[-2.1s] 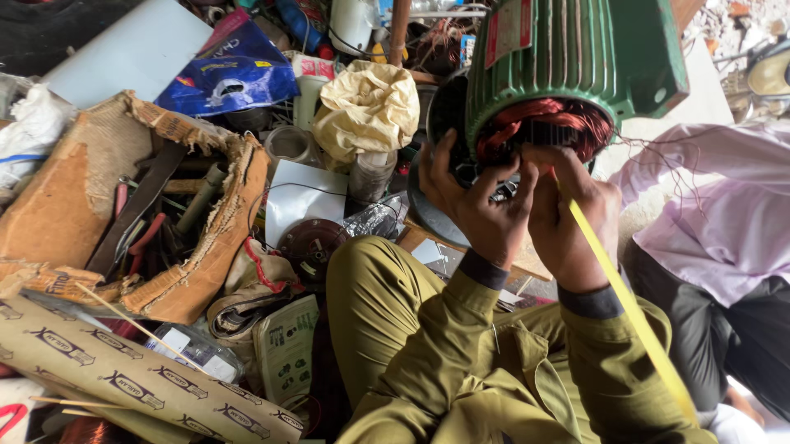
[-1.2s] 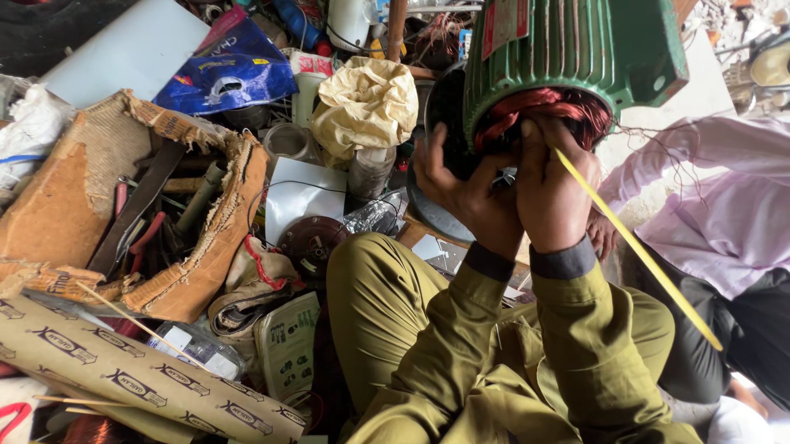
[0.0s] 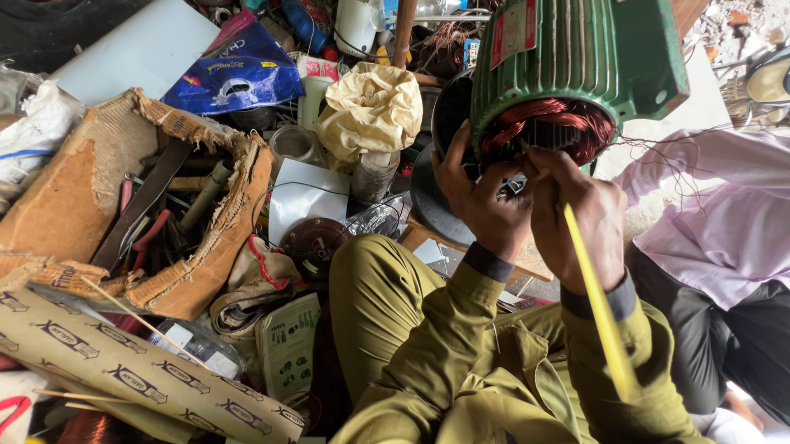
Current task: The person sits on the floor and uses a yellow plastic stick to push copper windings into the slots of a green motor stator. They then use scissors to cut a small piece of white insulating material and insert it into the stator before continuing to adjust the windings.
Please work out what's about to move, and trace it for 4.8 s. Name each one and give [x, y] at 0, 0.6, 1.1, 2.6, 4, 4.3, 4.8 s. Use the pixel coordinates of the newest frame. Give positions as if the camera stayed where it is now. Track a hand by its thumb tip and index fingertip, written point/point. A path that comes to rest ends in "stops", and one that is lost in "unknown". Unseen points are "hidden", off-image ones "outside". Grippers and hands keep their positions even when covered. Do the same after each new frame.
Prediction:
yellow plastic stick: [589, 274] [621, 287] [670, 258] [605, 277] [584, 263] [557, 291] [661, 291]
left hand: [545, 163]/[522, 168] [543, 167]/[517, 172] [528, 166]/[516, 174] [532, 170]/[519, 169] [532, 169]/[514, 171] [532, 174]/[515, 173] [536, 165]/[485, 155]
right hand: [547, 170]/[532, 150] [549, 180]/[539, 158] [587, 176]/[572, 140] [556, 173]/[543, 160] [543, 157]/[541, 150] [541, 181]/[537, 165] [564, 174]/[556, 159]

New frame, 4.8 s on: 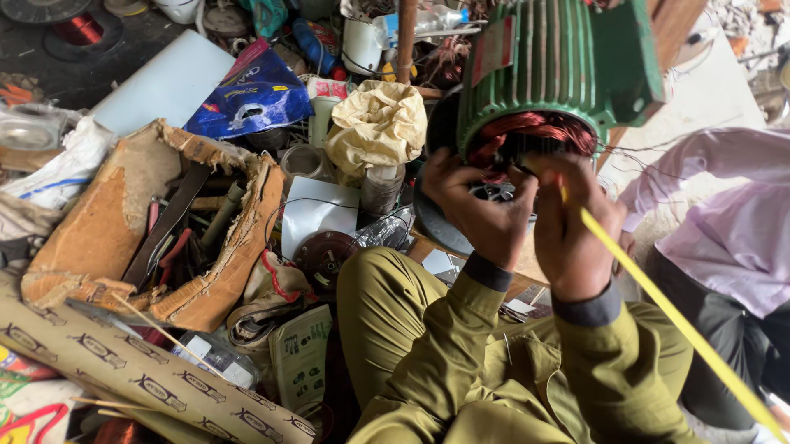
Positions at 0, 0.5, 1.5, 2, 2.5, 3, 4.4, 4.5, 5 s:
yellow plastic stick: [654, 294] [604, 270] [616, 300] [581, 257] [583, 285] [566, 313] [597, 285] [597, 276] [608, 297]
left hand: [526, 171]/[474, 164] [522, 156]/[448, 110] [519, 170]/[450, 118] [519, 166]/[452, 125] [504, 184]/[495, 172] [513, 181]/[508, 162] [521, 179]/[505, 170] [519, 179]/[506, 180] [519, 180]/[501, 180]
right hand: [553, 180]/[544, 165] [540, 173]/[530, 143] [554, 184]/[541, 145] [528, 169]/[521, 141] [536, 184]/[519, 155] [539, 212]/[530, 170] [537, 190]/[524, 150] [538, 185]/[523, 147] [515, 180]/[511, 157]

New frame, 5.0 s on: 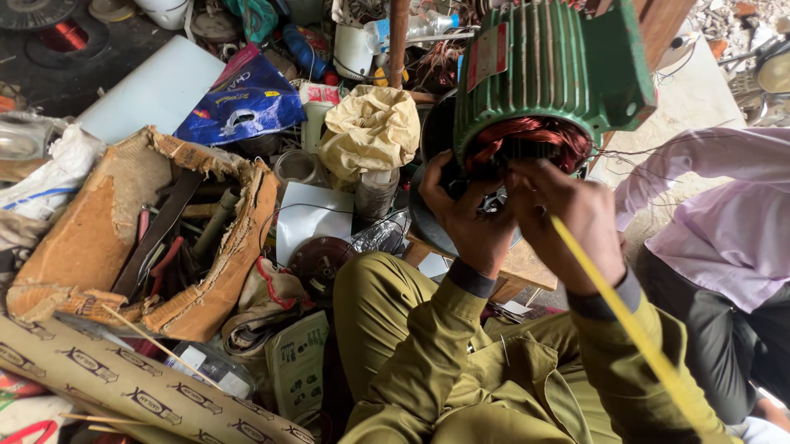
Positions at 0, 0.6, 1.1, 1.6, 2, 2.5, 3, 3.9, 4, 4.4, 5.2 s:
yellow plastic stick: [611, 298] [567, 311] [599, 297] [553, 287] [663, 281] [667, 283] [674, 303] [603, 308] [536, 306] [615, 308] [616, 325]
left hand: [517, 181]/[500, 182] [514, 178]/[502, 184] [508, 177]/[500, 184] [518, 179]/[504, 181] [509, 179]/[498, 189] [509, 179]/[497, 191] [512, 167]/[442, 123] [508, 178]/[459, 174] [506, 179]/[463, 166] [498, 175]/[461, 170] [504, 165]/[436, 132]
right hand: [515, 182]/[511, 159] [518, 183]/[517, 173] [518, 163]/[507, 141] [514, 173]/[506, 157] [540, 171]/[518, 159] [540, 172]/[521, 164] [544, 173]/[527, 158] [524, 183]/[509, 171] [516, 188]/[505, 176] [533, 180]/[521, 175] [567, 218]/[560, 205]

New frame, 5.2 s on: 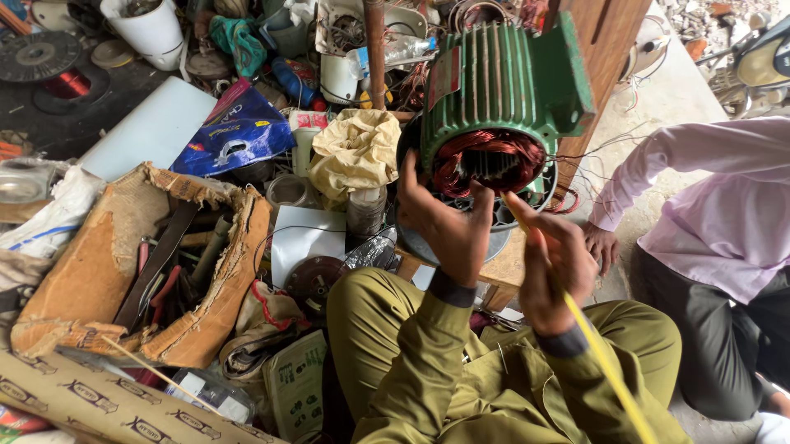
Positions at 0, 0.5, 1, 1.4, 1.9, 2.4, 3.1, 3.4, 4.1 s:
yellow plastic stick: [589, 333] [741, 134] [726, 69] [477, 250] [659, 268] [666, 359] [616, 289] [582, 291] [583, 255]
green motor stator with copper windings: [496, 111] [492, 107] [487, 126] [432, 113] [535, 87] [517, 99] [487, 105] [490, 102] [490, 99]
left hand: [478, 182]/[410, 155] [456, 140]/[422, 90] [419, 87]/[424, 51] [410, 61]/[412, 43] [495, 144]/[475, 110] [467, 65]/[465, 123] [485, 205]/[492, 170] [484, 187]/[492, 153] [493, 197]/[492, 164]
right hand: [537, 231]/[530, 218] [642, 132]/[633, 111] [619, 75]/[599, 81] [503, 205]/[508, 154] [595, 290]/[575, 286] [557, 282]/[554, 265] [540, 193]/[542, 181] [527, 179]/[526, 163] [519, 169]/[508, 150]

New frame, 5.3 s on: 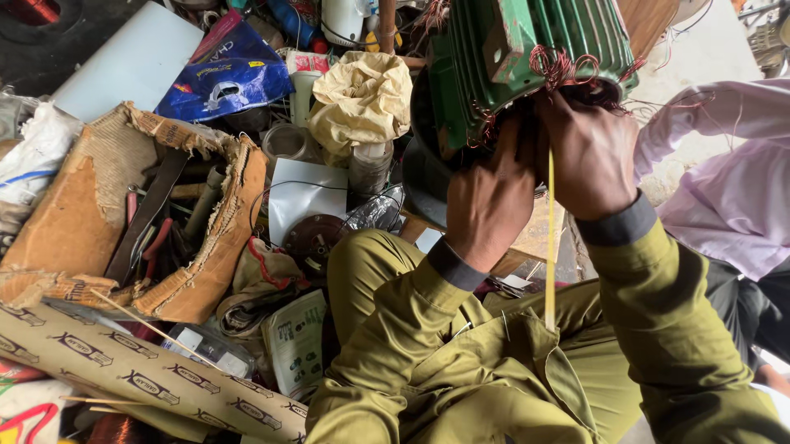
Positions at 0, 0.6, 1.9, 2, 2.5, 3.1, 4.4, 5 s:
yellow plastic stick: [551, 216] [604, 262] [694, 225] [675, 246] [651, 248] [588, 239] [608, 253] [558, 252]
green motor stator with copper windings: [531, 55] [529, 58] [533, 62] [540, 59] [531, 59] [540, 56] [542, 66] [538, 70]
left hand: [516, 166]/[517, 128] [519, 155]/[523, 126] [518, 175]/[532, 136] [522, 173]/[537, 132] [514, 172]/[530, 134] [523, 170]/[532, 140] [522, 175]/[535, 146] [515, 176]/[527, 150]
right hand: [543, 121]/[535, 80] [559, 135]/[535, 113] [575, 131]/[558, 113] [573, 125]/[553, 105] [586, 139]/[564, 115] [559, 119]/[543, 90] [565, 125]/[559, 104] [552, 146]/[539, 108]

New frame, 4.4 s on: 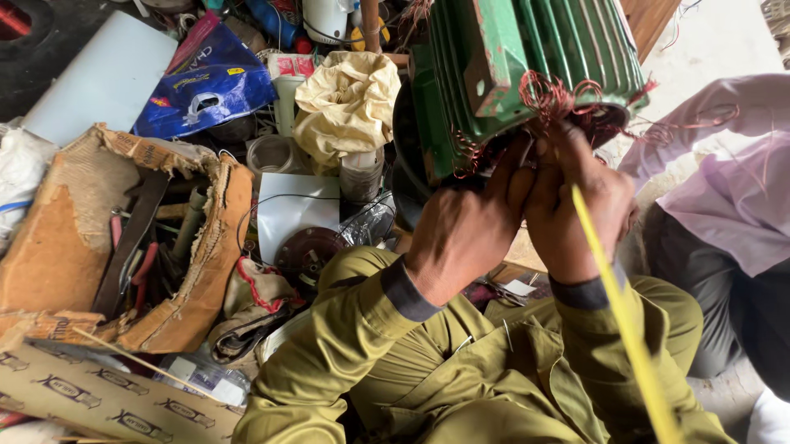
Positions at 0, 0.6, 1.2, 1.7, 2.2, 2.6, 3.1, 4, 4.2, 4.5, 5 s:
yellow plastic stick: [610, 284] [554, 282] [682, 253] [678, 266] [635, 281] [566, 291] [674, 273] [655, 271] [543, 275] [670, 264] [578, 291]
left hand: [512, 193]/[525, 161] [504, 193]/[515, 164] [498, 183]/[509, 164] [504, 190]/[510, 172] [501, 199]/[515, 167] [501, 198]/[511, 170] [498, 190]/[508, 165] [498, 189]/[511, 161] [498, 191]/[508, 163] [499, 187]/[511, 160] [501, 188]/[510, 169]
right hand: [557, 139]/[549, 117] [543, 163]/[527, 122] [562, 148]/[547, 125] [580, 146]/[561, 128] [545, 137]/[535, 128] [538, 164]/[520, 132] [561, 158]/[545, 135] [547, 138]/[536, 116] [538, 150]/[517, 122] [560, 138]/[544, 121] [539, 161]/[535, 129]

